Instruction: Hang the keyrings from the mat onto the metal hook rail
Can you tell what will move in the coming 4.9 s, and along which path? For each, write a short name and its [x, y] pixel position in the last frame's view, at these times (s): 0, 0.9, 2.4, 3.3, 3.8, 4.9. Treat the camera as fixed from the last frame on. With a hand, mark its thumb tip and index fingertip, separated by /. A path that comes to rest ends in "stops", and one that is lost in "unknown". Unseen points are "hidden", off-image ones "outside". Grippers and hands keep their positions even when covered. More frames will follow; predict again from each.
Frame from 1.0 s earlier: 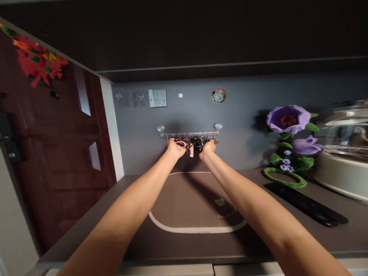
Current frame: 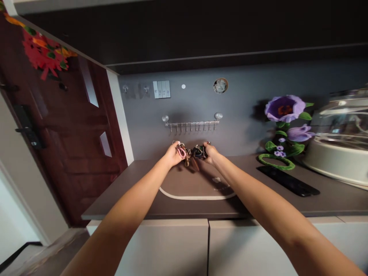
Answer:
bunch of assorted keyrings: [195, 153] [195, 168] [188, 169] stops
keyring with pink loop strap: [181, 151] [168, 170] [168, 170] [166, 171] [166, 168] [167, 162]
left hand: [180, 142]/[181, 145] [174, 154]/[171, 154] [170, 148]/[170, 152] [175, 163]/[176, 164] [172, 156]/[174, 159] [171, 147]/[172, 148]

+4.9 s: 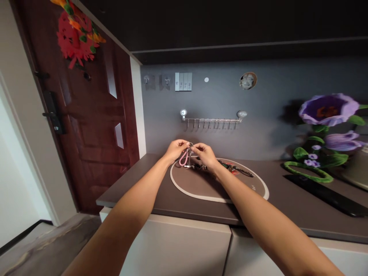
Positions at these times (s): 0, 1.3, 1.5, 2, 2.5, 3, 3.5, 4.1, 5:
keyring with pink loop strap: [185, 157] [182, 135] [182, 135] [184, 139] stops
small keyring with silver key: hidden [188, 166] [188, 166] [188, 166] [188, 166] [188, 166] [188, 166] [188, 164] [189, 158]
left hand: [190, 143]/[190, 144] [175, 138]/[176, 143] [175, 138]/[176, 143] [176, 139]/[176, 144] [179, 141]/[178, 145] [184, 148]/[186, 148] [186, 159]/[187, 159] [185, 159]/[186, 161] [186, 150]/[186, 151]
right hand: [191, 147]/[193, 149] [189, 127]/[189, 127] [189, 128]/[188, 128] [190, 132]/[189, 132] [190, 134]/[191, 132] [194, 142]/[194, 139] [194, 159]/[191, 159] [193, 161]/[192, 162] [191, 154]/[190, 153]

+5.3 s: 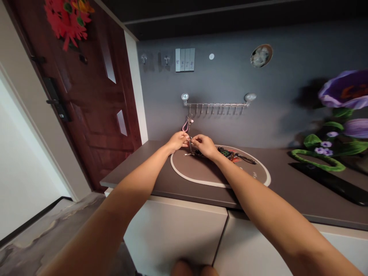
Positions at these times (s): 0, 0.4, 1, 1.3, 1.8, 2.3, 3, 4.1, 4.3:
small keyring with silver key: [190, 144] [192, 143] [196, 129] [195, 119] stops
left hand: [189, 136]/[188, 138] [191, 136]/[190, 138] [187, 136]/[189, 139] [189, 137]/[189, 142] [189, 137]/[188, 142] [189, 137]/[188, 142] [188, 138]/[190, 141] [191, 152]/[192, 154] [191, 150]/[191, 152]
right hand: [192, 140]/[192, 142] [194, 139]/[194, 141] [199, 125]/[199, 127] [199, 114]/[198, 114] [198, 112]/[198, 112] [198, 117]/[197, 117] [201, 126]/[201, 123] [198, 148]/[196, 148] [198, 149]/[195, 149]

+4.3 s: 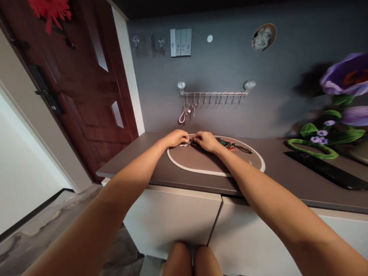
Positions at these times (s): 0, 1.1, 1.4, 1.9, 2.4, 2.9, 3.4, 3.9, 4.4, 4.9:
keyring with brown fob and keys: [190, 143] [190, 131] [190, 132] [192, 134] [194, 133] [196, 123] [197, 114] [196, 115] stops
left hand: [188, 141]/[188, 143] [188, 121]/[189, 119] [190, 121]/[190, 120] [189, 120]/[189, 118] [190, 118]/[189, 119] [186, 124]/[186, 129] [189, 128]/[189, 132] stops
right hand: [195, 139]/[193, 140] [194, 127]/[194, 128] [190, 131]/[192, 126] [193, 126]/[191, 127] [194, 124]/[194, 127] [200, 112]/[201, 116] [203, 102]/[203, 102] [203, 105]/[202, 103] [202, 109]/[201, 108] unknown

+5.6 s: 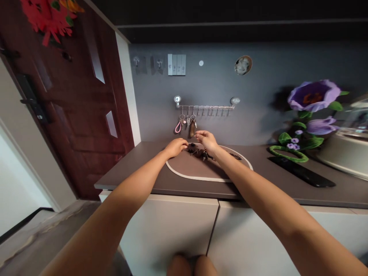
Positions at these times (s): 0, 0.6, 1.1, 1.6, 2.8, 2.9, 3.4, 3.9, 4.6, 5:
keyring with black-headed keys: [193, 150] [193, 150] [194, 150] [194, 150] [191, 143] [191, 142] [195, 140] [200, 124] stops
left hand: [186, 146]/[189, 146] [190, 148]/[189, 149] [190, 149]/[190, 151] [191, 150]/[191, 152] [189, 138]/[190, 140] [190, 138]/[190, 139] [191, 139]/[192, 142] [190, 143]/[191, 147] stops
right hand: [196, 135]/[196, 133] [197, 146]/[194, 146] [197, 148]/[193, 149] [197, 148]/[193, 148] [193, 140]/[192, 141] [193, 140]/[193, 141] [197, 136]/[198, 138] [202, 120]/[202, 121] [201, 116]/[200, 116] [201, 119]/[201, 119]

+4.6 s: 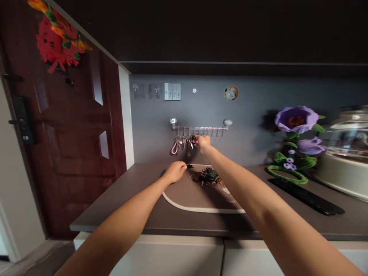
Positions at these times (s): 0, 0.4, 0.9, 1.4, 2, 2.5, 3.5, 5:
keyring with small black key: [190, 166] [190, 166] [190, 166] [190, 166] [190, 166] [190, 167] [196, 163] [202, 145]
left hand: [186, 167]/[187, 170] [185, 167]/[187, 170] [183, 169]/[185, 171] [185, 167]/[185, 167] [190, 163]/[188, 166] [188, 165]/[188, 166] [197, 158]/[198, 157] [190, 167]/[191, 167]
right hand: [196, 136]/[195, 137] [196, 140]/[196, 140] [199, 148]/[198, 146] [203, 160]/[201, 158] [202, 166]/[199, 166] [200, 167]/[198, 167] [202, 160]/[200, 159] [204, 141]/[204, 142]

